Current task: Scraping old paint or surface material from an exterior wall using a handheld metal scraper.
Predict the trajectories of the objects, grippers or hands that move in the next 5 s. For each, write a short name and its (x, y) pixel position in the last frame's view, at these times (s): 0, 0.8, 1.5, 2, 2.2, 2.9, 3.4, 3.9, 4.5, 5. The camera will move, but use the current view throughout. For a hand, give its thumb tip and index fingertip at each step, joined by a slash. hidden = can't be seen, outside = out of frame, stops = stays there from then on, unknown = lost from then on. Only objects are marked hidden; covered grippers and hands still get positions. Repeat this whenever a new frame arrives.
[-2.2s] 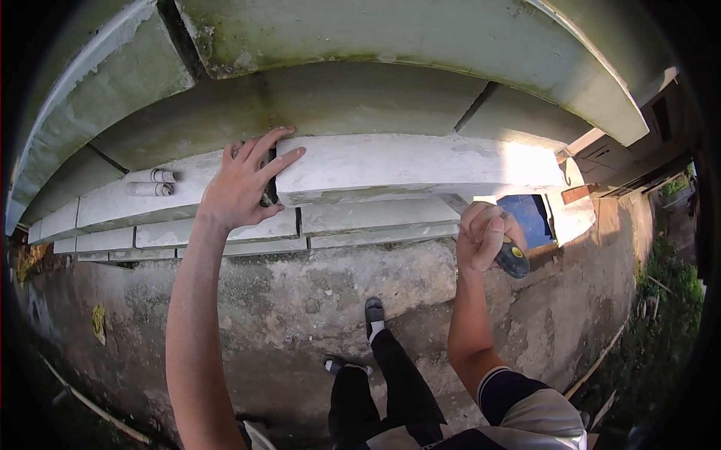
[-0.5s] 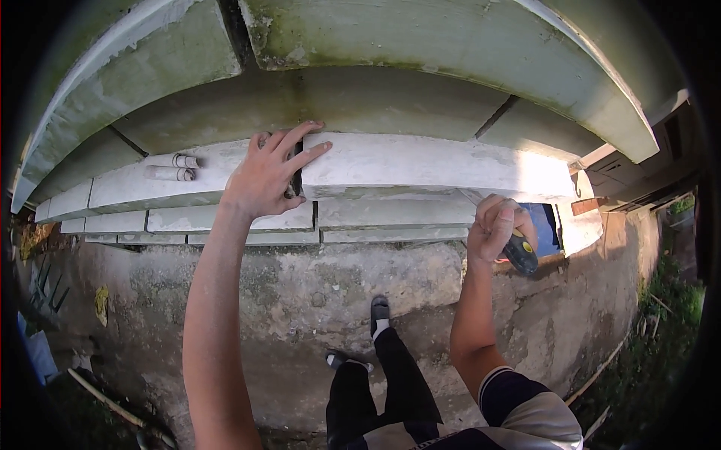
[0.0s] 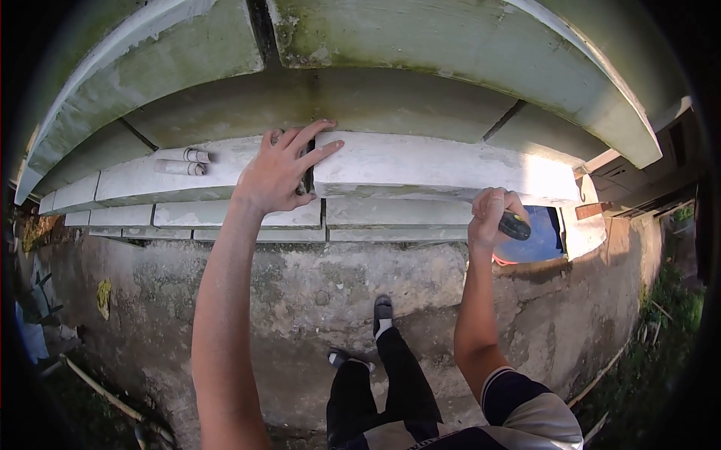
metal scraper with dark gray and yellow handle: (493, 214) (492, 221) (451, 358) (450, 389) (419, 378) (309, 314) (323, 305) (311, 332) (300, 288) (311, 221)
left hand: (308, 197)/(340, 145) (307, 197)/(340, 143) (332, 195)/(342, 139) (304, 354)/(295, 330) (286, 401)/(271, 384) (250, 382)/(239, 371) (238, 278)/(243, 268) (266, 219)/(286, 212) (314, 192)/(363, 171) (317, 195)/(366, 171)
right hand: (502, 196)/(497, 222) (493, 202)/(488, 226) (440, 350)/(451, 354) (442, 385)/(447, 384) (445, 375)/(445, 379) (333, 318)/(321, 331) (308, 331)/(314, 333) (289, 333)/(304, 330) (276, 285)/(322, 263) (288, 217)/(333, 205)

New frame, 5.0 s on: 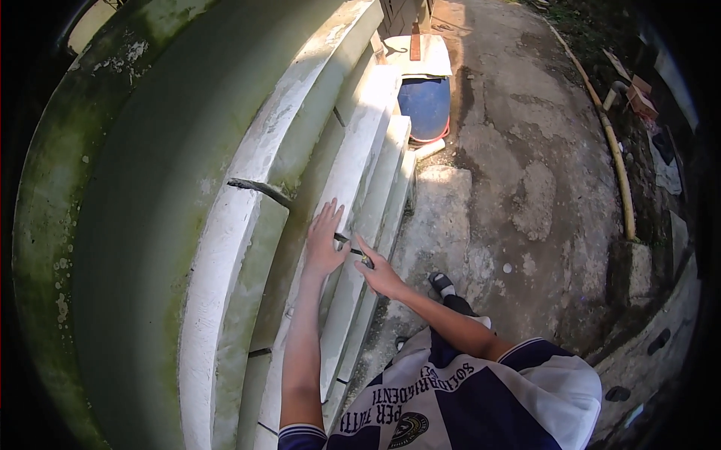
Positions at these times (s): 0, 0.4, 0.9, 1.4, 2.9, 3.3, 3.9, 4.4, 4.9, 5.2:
metal scraper with dark gray and yellow handle: (363, 254) (373, 214) (378, 186) (377, 184) (377, 182) (377, 181) (379, 178) (375, 180) (378, 172) (369, 234)
right hand: (355, 268)/(357, 237) (367, 224)/(369, 188) (374, 192)/(375, 159) (377, 194)/(372, 160) (376, 192)/(373, 158) (375, 193)/(373, 158) (376, 191)/(376, 156) (375, 191)/(373, 157) (378, 185)/(378, 152) (357, 230)/(363, 204)

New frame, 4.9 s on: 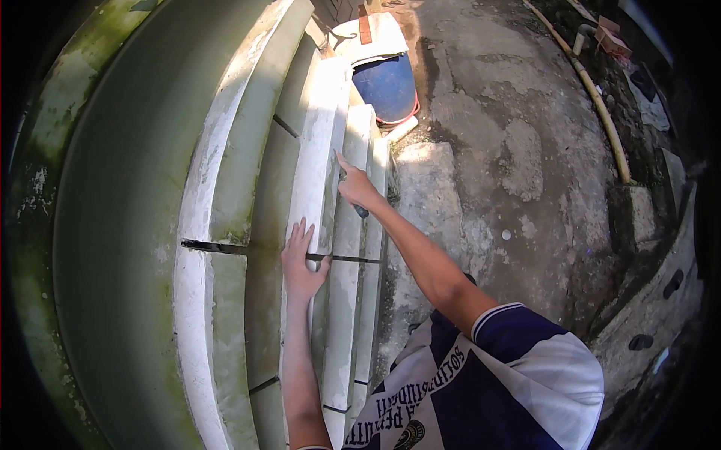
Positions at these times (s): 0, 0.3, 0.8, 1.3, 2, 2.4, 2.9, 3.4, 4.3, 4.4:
metal scraper with dark gray and yellow handle: (344, 177) (347, 245) (343, 272) (350, 262) (350, 222) (350, 219) (348, 210) (343, 220) (349, 220) (350, 220)
right hand: (345, 191)/(339, 155) (333, 243)/(334, 214) (336, 264)/(330, 239) (341, 252)/(335, 231) (341, 212)/(336, 193) (341, 212)/(335, 191) (340, 202)/(335, 180) (337, 214)/(334, 193) stops

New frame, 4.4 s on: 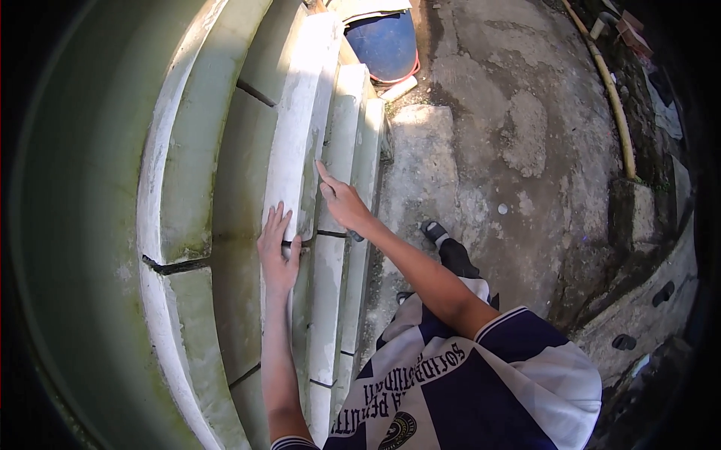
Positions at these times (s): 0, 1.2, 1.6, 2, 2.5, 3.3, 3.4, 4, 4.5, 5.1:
metal scraper with dark gray and yellow handle: (333, 196) (331, 191) (333, 178) (328, 194) (330, 159) (332, 190) (332, 167) (333, 193) stops
right hand: (323, 184)/(318, 160) (318, 182)/(318, 156) (323, 170)/(318, 148) (320, 191)/(317, 166) (319, 147)/(319, 126) (324, 184)/(320, 159) (322, 156)/(320, 133) (325, 189)/(320, 164) (323, 178)/(318, 151) (327, 188)/(320, 164)

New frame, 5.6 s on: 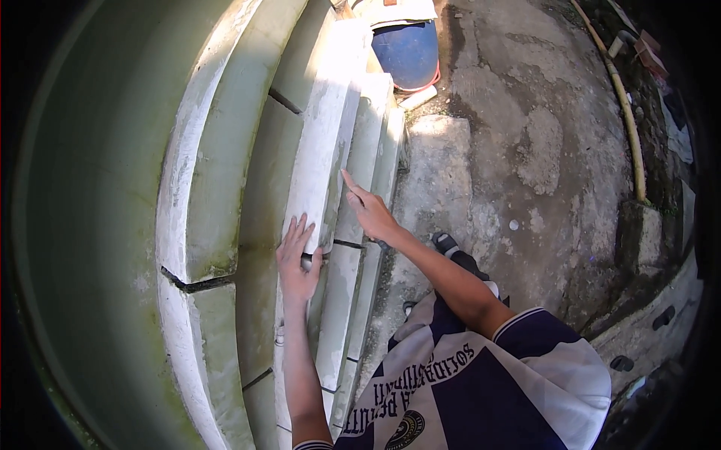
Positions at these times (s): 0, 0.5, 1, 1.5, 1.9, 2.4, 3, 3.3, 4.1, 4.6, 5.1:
metal scraper with dark gray and yellow handle: (359, 202) (385, 209) (462, 247) (454, 266) (474, 245) (470, 211) (436, 213) (467, 237) (373, 262) (371, 226) (371, 199)
left hand: (317, 250)/(312, 225) (317, 249)/(312, 224) (327, 215)/(313, 186) (330, 201)/(327, 168) (342, 146)/(341, 121) (319, 160)/(316, 146) (346, 228)/(344, 224) (367, 306)/(370, 297) (323, 373)/(327, 373) (326, 370)/(332, 362) (322, 310)/(334, 302)
right hand: (348, 194)/(345, 168) (379, 207)/(375, 194) (451, 239)/(450, 245) (446, 253)/(444, 254) (468, 244)/(464, 243) (462, 209)/(459, 210) (427, 213)/(427, 214) (458, 239)/(457, 236) (367, 278)/(360, 237) (356, 228)/(357, 188) (354, 204)/(359, 168)

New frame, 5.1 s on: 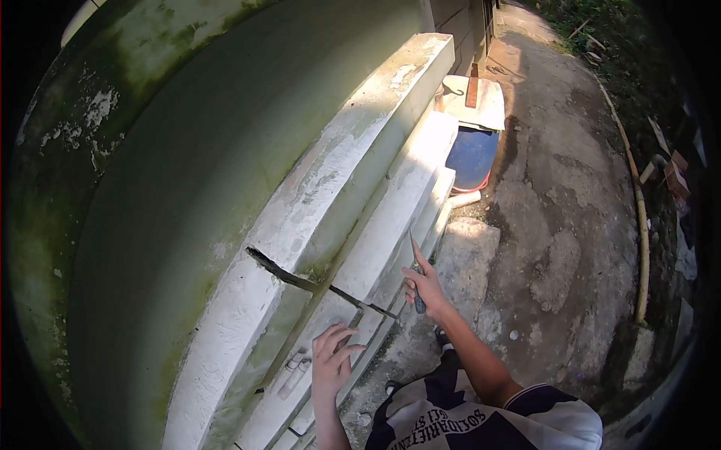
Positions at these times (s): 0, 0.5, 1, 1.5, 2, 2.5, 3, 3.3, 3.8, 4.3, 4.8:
metal scraper with dark gray and yellow handle: (416, 272) (417, 262) (418, 265) (419, 260) (423, 276) (436, 281) (442, 249) (491, 245) (564, 244) (469, 215) (443, 206)
left hand: (344, 351)/(361, 346) (372, 282)/(386, 267) (382, 285)/(382, 256) (386, 289)/(384, 247) (380, 289)/(383, 249) (382, 291)/(384, 250) (379, 291)/(370, 250) (375, 290)/(368, 254) (375, 282)/(358, 252) (373, 294)/(365, 243) (369, 302)/(359, 248)
right hand: (402, 272)/(412, 244) (405, 265)/(416, 235) (406, 266)/(416, 238) (405, 262)/(417, 231) (417, 278)/(418, 262) (432, 285)/(427, 278) (448, 263)/(452, 245) (498, 254)/(521, 233) (573, 225)/(570, 215) (454, 201)/(470, 212) (432, 193)/(446, 206)

